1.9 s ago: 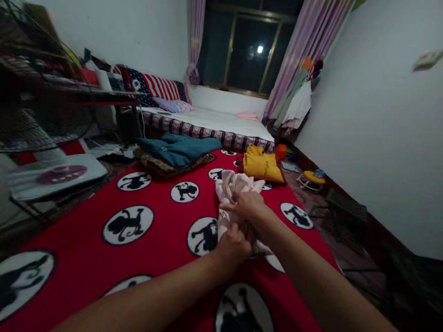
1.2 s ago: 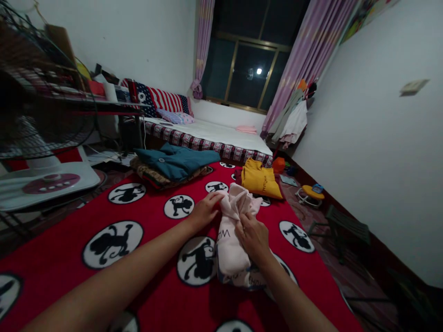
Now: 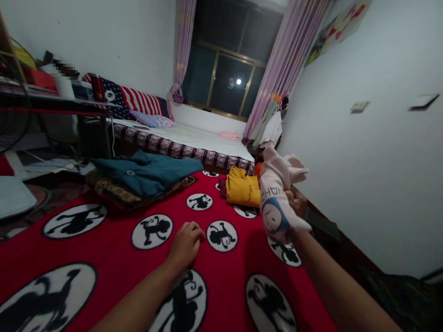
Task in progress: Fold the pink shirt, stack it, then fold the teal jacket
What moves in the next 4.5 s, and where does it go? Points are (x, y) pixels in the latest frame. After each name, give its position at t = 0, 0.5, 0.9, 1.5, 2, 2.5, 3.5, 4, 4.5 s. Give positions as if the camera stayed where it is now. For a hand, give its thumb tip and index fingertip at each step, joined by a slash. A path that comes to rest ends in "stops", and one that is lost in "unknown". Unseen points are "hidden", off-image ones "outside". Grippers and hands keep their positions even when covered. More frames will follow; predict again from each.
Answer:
pink printed shirt: (239, 217) (243, 192) (245, 180) (247, 183) (247, 184) stops
teal jacket: (147, 173) (147, 173) (147, 173) (147, 173) (147, 173) (147, 173) (160, 171) (170, 180) (216, 275)
left hand: (197, 239)/(204, 241) (197, 237)/(204, 240) (198, 237)/(205, 241) (198, 238)/(205, 241) (197, 235)/(204, 238) (196, 235)/(203, 235) (139, 178)/(127, 173) (157, 206)/(156, 204) (128, 269)/(137, 245)

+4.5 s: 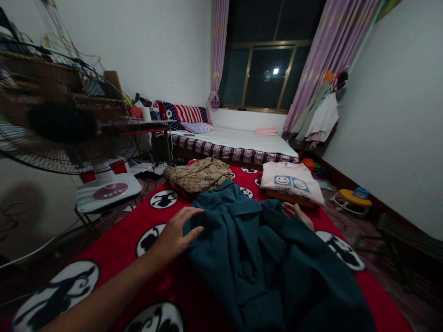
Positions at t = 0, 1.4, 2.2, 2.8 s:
teal jacket: (260, 254) (228, 248) stops
brown patterned garment: (199, 174) (199, 174) (203, 174) (197, 163)
left hand: (201, 227)/(203, 214) (171, 232)/(170, 230) (192, 187)/(185, 178) (169, 159)/(170, 155)
right hand: (294, 202)/(282, 203) (316, 255)/(304, 238) (252, 224)/(249, 222) (254, 225)/(250, 224)

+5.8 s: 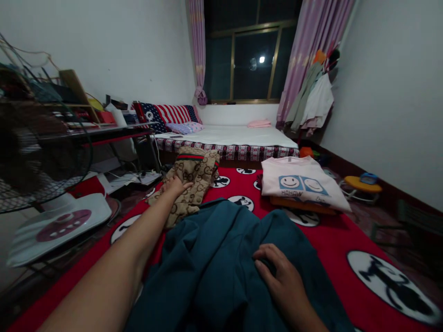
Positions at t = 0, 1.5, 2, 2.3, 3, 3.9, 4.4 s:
teal jacket: (232, 267) (232, 267) (232, 267) (232, 267) (257, 275) (258, 283) (246, 287)
brown patterned garment: (188, 180) (177, 185) (167, 194) stops
left hand: (193, 182)/(177, 174) (202, 181)/(195, 174) (193, 210)/(192, 199) (180, 242)/(185, 224) (178, 271)/(180, 254) (140, 279)/(148, 256) outside/(191, 292)
right hand: (259, 261)/(254, 261) (260, 262)/(255, 264) (265, 259)/(259, 256) (294, 250)/(298, 237) (342, 261)/(334, 250) (386, 294)/(378, 276) outside/(287, 297)

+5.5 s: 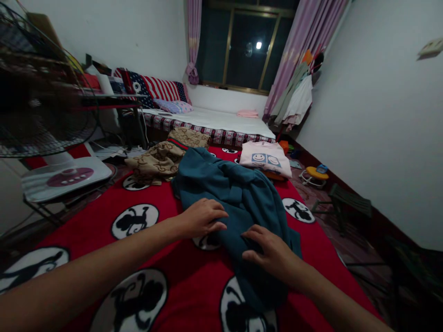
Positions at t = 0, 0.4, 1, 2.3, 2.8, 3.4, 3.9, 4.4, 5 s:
teal jacket: (239, 207) (241, 209) (232, 205) hidden (201, 213) (196, 203) (194, 205) (189, 210) (191, 208)
left hand: (225, 228)/(230, 216) (237, 207)/(241, 188) (172, 148)/(170, 137) unknown
right hand: (244, 253)/(240, 235) (253, 220)/(250, 213) (292, 177)/(289, 169) (198, 267)/(191, 245) (265, 198)/(276, 182) (250, 139)/(247, 138) (251, 196)/(252, 196) (210, 283)/(211, 271) (226, 196)/(224, 183)

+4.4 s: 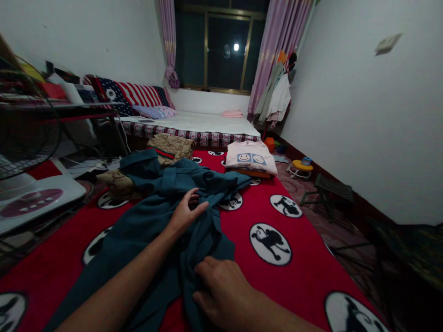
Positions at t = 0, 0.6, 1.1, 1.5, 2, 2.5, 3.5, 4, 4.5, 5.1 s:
teal jacket: (176, 221) (178, 218) (190, 217) (191, 223) (185, 221) (194, 208) (217, 245) (212, 237) (205, 242) (206, 247)
left hand: (207, 202)/(199, 190) (219, 232)/(224, 218) (240, 263)/(249, 243) (186, 204)/(189, 203) (137, 279)/(155, 236) (150, 210)/(155, 207) (175, 231)/(175, 226) (166, 193)/(169, 185) (126, 202)/(129, 200) (170, 211)/(183, 198)
right hand: (199, 303)/(199, 289) (213, 202)/(210, 188) (266, 182)/(273, 173) (218, 262)/(213, 243) (238, 260)/(226, 239) (257, 209)/(255, 205) (256, 206)/(256, 207) (255, 194)/(254, 183) (268, 204)/(260, 203) (236, 234)/(237, 206)

